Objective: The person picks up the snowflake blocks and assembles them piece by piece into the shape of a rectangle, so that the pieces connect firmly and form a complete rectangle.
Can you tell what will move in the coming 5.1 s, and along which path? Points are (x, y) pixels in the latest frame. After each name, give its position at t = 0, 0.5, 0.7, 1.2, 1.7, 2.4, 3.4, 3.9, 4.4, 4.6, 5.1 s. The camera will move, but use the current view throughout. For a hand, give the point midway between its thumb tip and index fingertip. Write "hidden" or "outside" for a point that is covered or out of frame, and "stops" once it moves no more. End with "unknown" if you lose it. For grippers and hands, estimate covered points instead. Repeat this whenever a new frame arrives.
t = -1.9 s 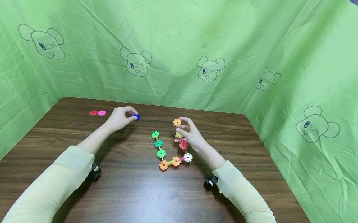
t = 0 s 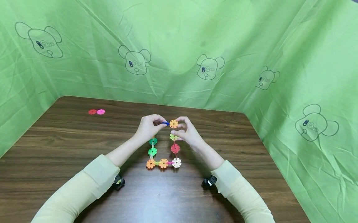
blue snowflake block: (167, 124) (166, 124) (167, 126) (169, 127) (168, 127) (169, 128) stops
red snowflake block: (92, 111) (92, 111) (92, 111) (92, 111) (92, 111) (92, 111) (92, 111) (92, 111) (93, 114) (93, 118) (96, 121)
left hand: (165, 124) (166, 125) (166, 126) (168, 127) (167, 128) (149, 120) (104, 111) (95, 114) (93, 117) (92, 118) (92, 119)

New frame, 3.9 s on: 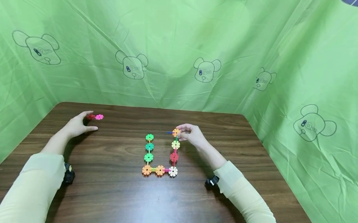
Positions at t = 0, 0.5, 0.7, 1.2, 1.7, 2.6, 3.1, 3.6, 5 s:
red snowflake block: (91, 116) (90, 119) (90, 123) (93, 126) (96, 128) (104, 126) (115, 124) (130, 124) (161, 130)
left hand: (92, 119) (91, 122) (90, 123) (91, 124) (93, 128) (102, 124) (112, 121) (128, 122) (160, 129)

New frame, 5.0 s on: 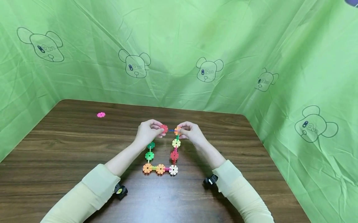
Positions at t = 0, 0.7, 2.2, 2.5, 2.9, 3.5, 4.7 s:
left hand: (162, 128) (163, 128) (164, 129) (161, 128) (148, 122) (122, 112) (100, 114)

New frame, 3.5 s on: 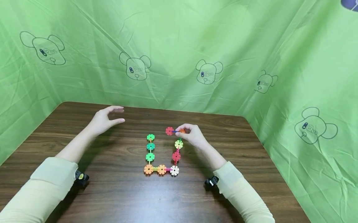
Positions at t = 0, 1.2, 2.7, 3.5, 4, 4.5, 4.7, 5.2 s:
pink snowflake block: (102, 116) (102, 116) hidden (109, 126) (119, 120) (131, 120) (136, 121) (153, 127)
left hand: (122, 114) (100, 116) unknown

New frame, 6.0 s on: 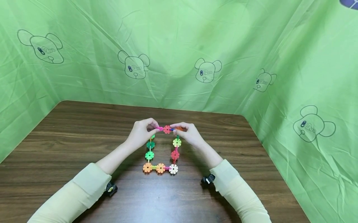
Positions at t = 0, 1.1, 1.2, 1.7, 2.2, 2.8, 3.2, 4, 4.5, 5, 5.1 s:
left hand: (157, 129) (159, 130) (159, 130) (160, 132) (154, 131) (151, 134) (151, 130) (153, 129) stops
right hand: (171, 129) (165, 132) (165, 132) (164, 133) (166, 131) (166, 132) (165, 132) (164, 131) stops

